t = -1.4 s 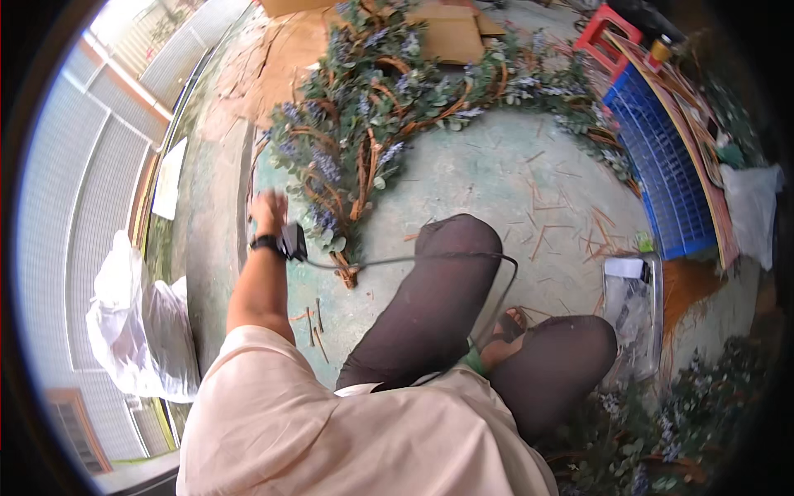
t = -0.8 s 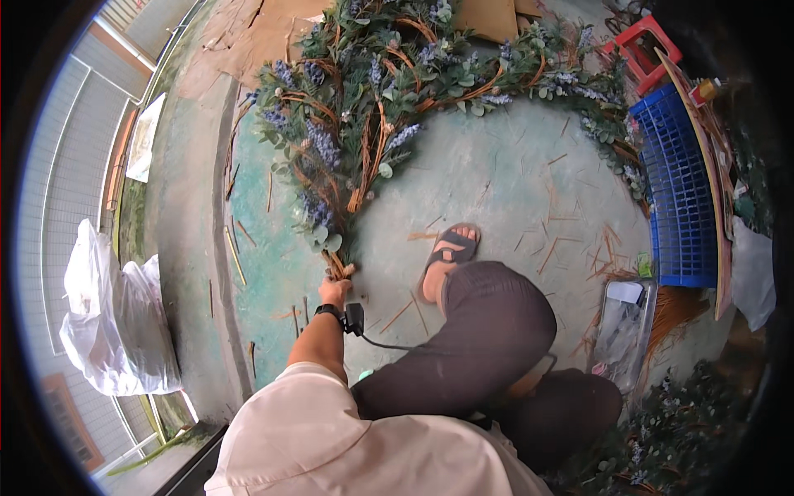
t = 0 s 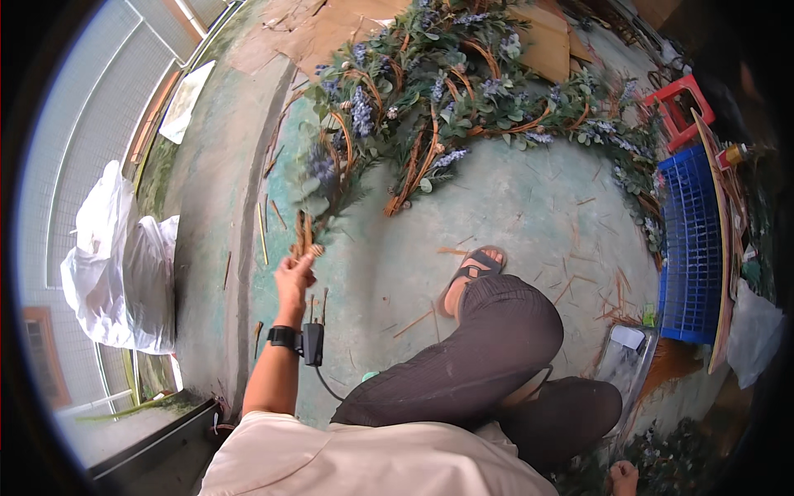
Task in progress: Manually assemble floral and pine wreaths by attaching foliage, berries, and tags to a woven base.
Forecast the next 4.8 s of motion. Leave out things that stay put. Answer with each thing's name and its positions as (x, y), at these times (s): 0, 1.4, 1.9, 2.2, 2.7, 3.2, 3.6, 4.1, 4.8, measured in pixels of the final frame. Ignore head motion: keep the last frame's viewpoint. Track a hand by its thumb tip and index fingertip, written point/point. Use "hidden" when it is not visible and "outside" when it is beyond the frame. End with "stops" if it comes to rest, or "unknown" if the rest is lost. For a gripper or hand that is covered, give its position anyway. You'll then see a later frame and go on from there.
cone-shaped twig tree with foliage and blue berries: (340, 136) (185, 191) (455, 208) (561, 226) (634, 242) (629, 248) (603, 214) (603, 222) (585, 204)
right hand: (612, 471)/(616, 463) (562, 455)/(559, 455) (569, 453)/(570, 454) (566, 459)/(570, 457) (543, 420)/(544, 420) (554, 383)/(553, 384) (567, 397)/(577, 396) (577, 376)/(584, 373) (572, 390)/(569, 390)

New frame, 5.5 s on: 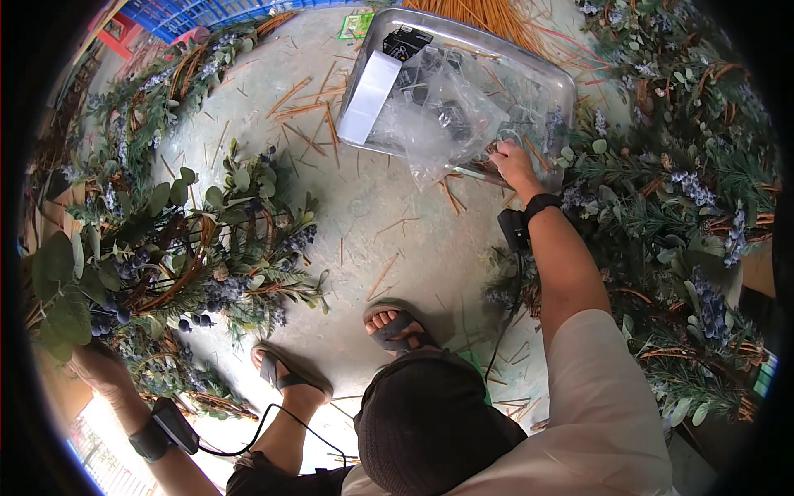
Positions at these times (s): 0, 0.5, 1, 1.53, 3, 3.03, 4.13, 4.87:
cone-shaped twig tree with foliage and blue berries: (174, 254) (172, 254) (172, 254) (174, 260) (166, 262) (169, 259) (114, 273) (114, 273)
black printed hang tag: hidden hidden hidden (465, 134) (485, 148) (488, 151) (183, 416) (147, 419)
left hand: (65, 331)/(64, 310) (64, 332)/(65, 311) (69, 329)/(68, 309) (66, 332)/(64, 309) (76, 332)/(73, 305) (76, 332)/(72, 305) (166, 401)/(167, 405) (141, 421)/(137, 407)
right hand: (491, 155)/(496, 156) (510, 153)/(509, 153) (500, 146)/(500, 145) (459, 129)/(469, 125) (481, 160)/(497, 154) (484, 163)/(500, 154) (240, 460)/(245, 431) outside/(181, 492)

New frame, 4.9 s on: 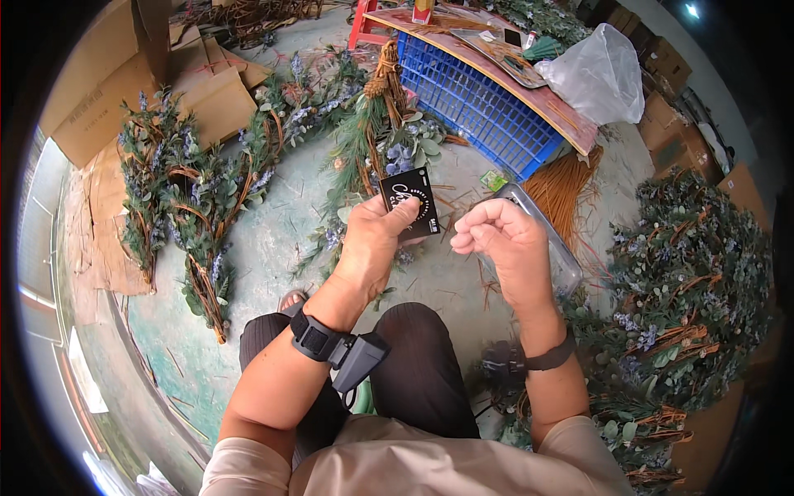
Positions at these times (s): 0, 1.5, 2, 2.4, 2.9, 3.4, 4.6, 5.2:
black printed hang tag: (411, 203) (430, 215) (441, 245) (447, 261) (423, 259) (389, 250) (378, 226) (375, 237)
left hand: (413, 200)/(421, 196) (428, 218)/(436, 191) (440, 224)/(437, 239) (448, 239)/(448, 245) (408, 238)/(406, 236) (381, 229)/(379, 229) (369, 209)/(367, 210) (365, 196)/(363, 196)
right hand: (476, 228)/(469, 220) (451, 193)/(450, 200) (456, 229)/(457, 231) (456, 246)/(457, 245) (443, 236)/(436, 236) (399, 224)/(392, 228) (391, 209)/(385, 209) (379, 205)/(373, 210)

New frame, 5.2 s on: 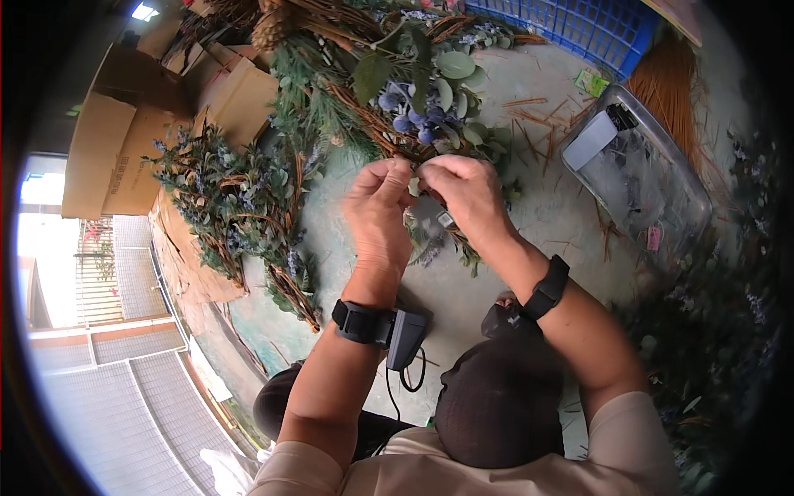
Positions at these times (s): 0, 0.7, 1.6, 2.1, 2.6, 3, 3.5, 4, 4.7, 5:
cone-shaped twig tree with foliage and blue berries: (397, 105) (397, 105) (397, 96) (403, 89) (404, 91) (405, 88) (415, 88) (416, 85) (392, 110) (392, 110)
black printed hang tag: (432, 217) (437, 216) (460, 199) (452, 201) (458, 202) (451, 202) (453, 201) (454, 203) (459, 208) (460, 207)
left hand: (402, 164)/(400, 164) (419, 184)/(418, 185) (426, 164)/(432, 134) (436, 166)/(442, 138) (439, 165)/(440, 137) (439, 169)/(436, 140) (440, 169)/(439, 140) (441, 161)/(437, 141) (446, 176)/(447, 153) (452, 177)/(451, 166)
right hand: (425, 171)/(422, 177) (428, 196)/(431, 204) (455, 147)/(462, 155) (452, 148)/(451, 146) (455, 152)/(458, 152) (452, 159)/(450, 149) (449, 166)/(431, 139) (445, 149)/(440, 140) (464, 168)/(464, 161) (463, 169)/(462, 162)

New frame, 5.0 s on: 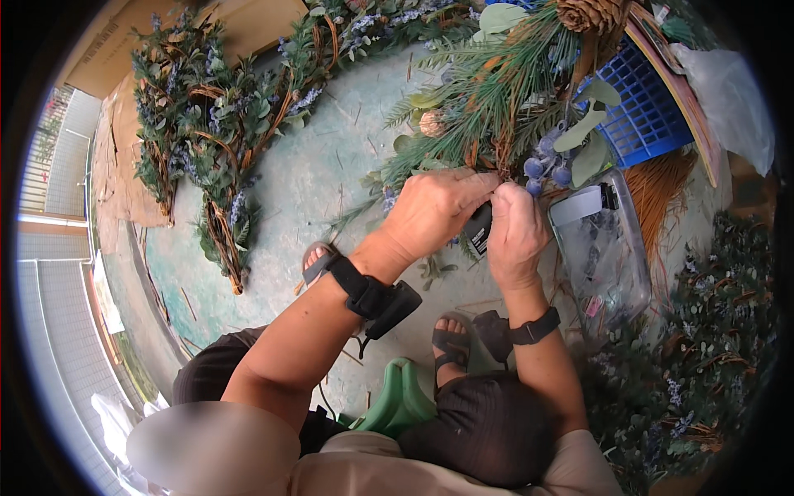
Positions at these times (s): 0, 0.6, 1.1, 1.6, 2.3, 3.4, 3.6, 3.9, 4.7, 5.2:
black printed hang tag: (478, 229) (477, 220) (479, 220) (472, 223) (473, 222) (470, 212) (475, 212) (472, 214) (521, 196) (510, 192)
left hand: (481, 197)/(487, 187) (476, 185)/(473, 180) (475, 187)/(475, 181) (465, 192)/(476, 180) (468, 190)/(477, 182) (473, 182)/(471, 178) (475, 182)/(472, 178) (470, 183)/(470, 178) (446, 183)/(449, 176) outside
right hand: (497, 194)/(500, 188) (503, 192)/(503, 180) (494, 196)/(502, 191) (492, 192)/(497, 191) (486, 188)/(489, 190) (485, 185)/(482, 190) (495, 181)/(490, 182) (500, 182)/(493, 175) (525, 193)/(530, 197) (533, 200)/(537, 192)

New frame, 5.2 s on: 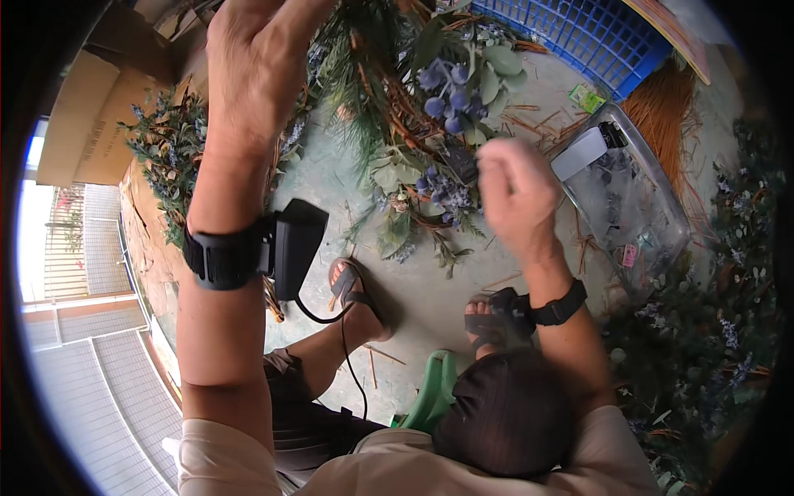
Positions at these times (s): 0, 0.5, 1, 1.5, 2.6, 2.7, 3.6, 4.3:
cone-shaped twig tree with foliage and blue berries: (416, 105) (434, 107) (430, 109) (425, 115) (401, 115) (379, 125) (319, 194) (320, 208)
black printed hang tag: (462, 161) hidden hidden hidden hidden hidden (360, 207) (360, 223)
left hand: outside outside outside outside outside (247, 37)/outside (100, 216)/(118, 195) (118, 236)/(134, 219)
right hand: (489, 162)/(490, 152) (442, 170)/(449, 164) (435, 175)/(441, 176) (432, 172)/(434, 179) (458, 153)/(465, 157) (498, 146)/(496, 146) (416, 215)/(407, 200) (430, 208)/(436, 202)

